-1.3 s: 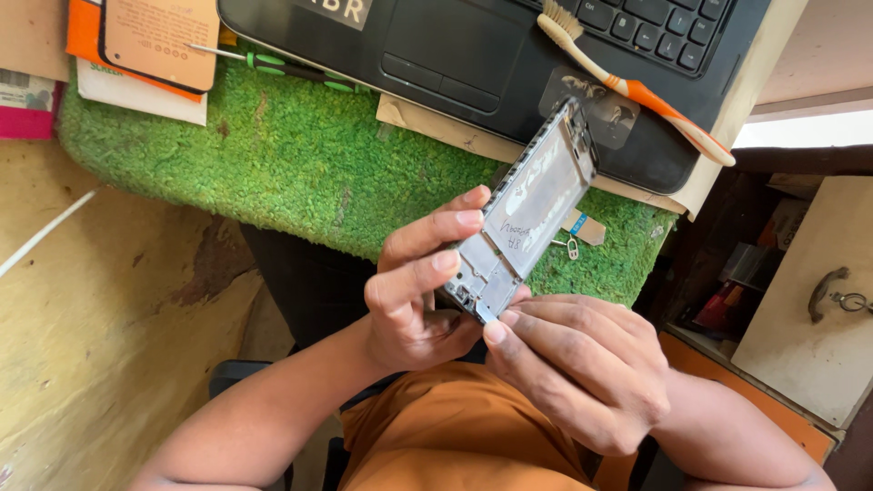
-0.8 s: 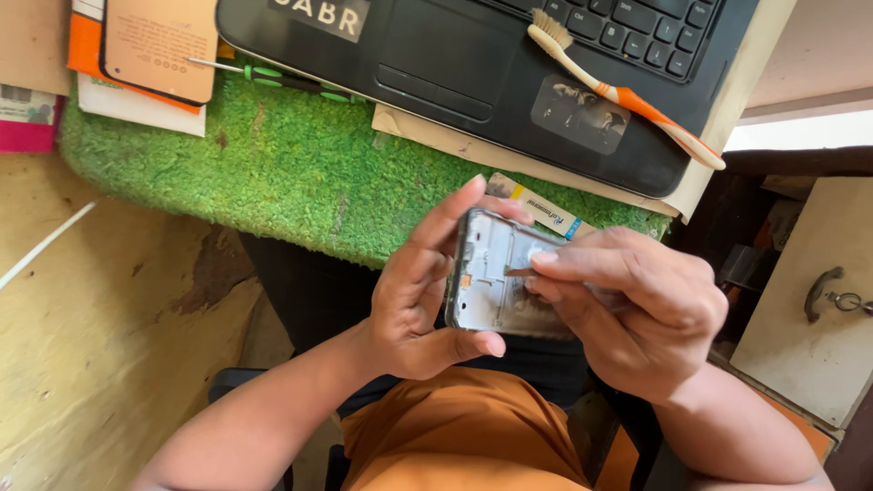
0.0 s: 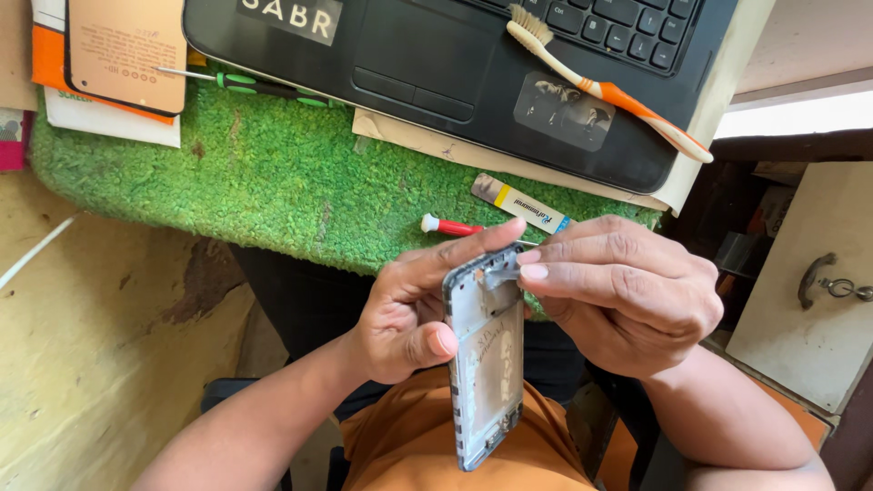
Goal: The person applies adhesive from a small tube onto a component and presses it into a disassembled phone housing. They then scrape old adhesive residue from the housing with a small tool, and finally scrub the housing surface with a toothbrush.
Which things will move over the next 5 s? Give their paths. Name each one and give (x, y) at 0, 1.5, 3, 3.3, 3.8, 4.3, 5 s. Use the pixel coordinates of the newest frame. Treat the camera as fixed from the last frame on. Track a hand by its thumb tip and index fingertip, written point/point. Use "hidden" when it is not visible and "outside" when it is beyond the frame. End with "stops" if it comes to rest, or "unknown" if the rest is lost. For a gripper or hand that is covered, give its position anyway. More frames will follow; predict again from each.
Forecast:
gray phone housing: (487, 355) (531, 288) (525, 260) (525, 258) (524, 254) (522, 252) (510, 270)
small metal scraper blade: (502, 274) (497, 328) (489, 333) (490, 338) (487, 329) (486, 328) hidden
left hand: (442, 346)/(510, 228) (517, 359)/(481, 243) (510, 335)/(480, 258) (510, 336)/(484, 263) (508, 333)/(474, 258) (507, 332)/(472, 255) (495, 348)/(439, 219)
right hand: (527, 270)/(536, 258) (518, 342)/(517, 328) (499, 347)/(504, 336) (501, 349)/(503, 341) (499, 337)/(504, 333) (497, 336)/(501, 331) (621, 232)/(643, 223)

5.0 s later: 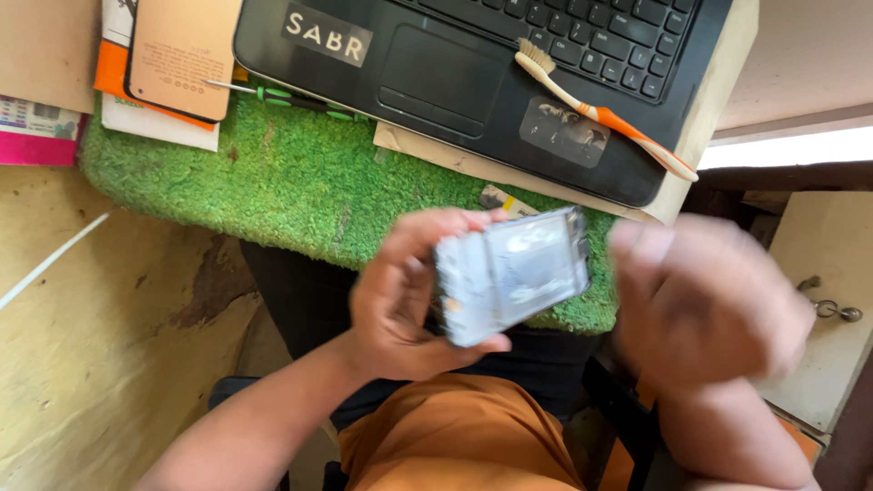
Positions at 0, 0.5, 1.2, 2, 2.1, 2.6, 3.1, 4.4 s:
gray phone housing: (513, 273) (447, 284) (470, 266) (473, 252) (476, 251) (474, 252) (469, 256) (462, 305)
orange and white toothbrush: (606, 116) (606, 116) (538, 256) (531, 238) (537, 221) (532, 253) (550, 246) (558, 248)
left hand: (498, 348)/(450, 222) (407, 316)/(408, 184) (428, 285)/(430, 178) (430, 280)/(420, 163) (437, 281)/(426, 162) (434, 279)/(425, 161) (435, 283)/(428, 167) (408, 288)/(447, 175)
right hand: (615, 241)/(635, 232) (567, 203)/(577, 183) (574, 259)/(536, 229) (566, 256)/(524, 226) (569, 250)/(533, 216) (568, 253)/(534, 230) (580, 249)/(553, 220) (586, 256)/(555, 225)

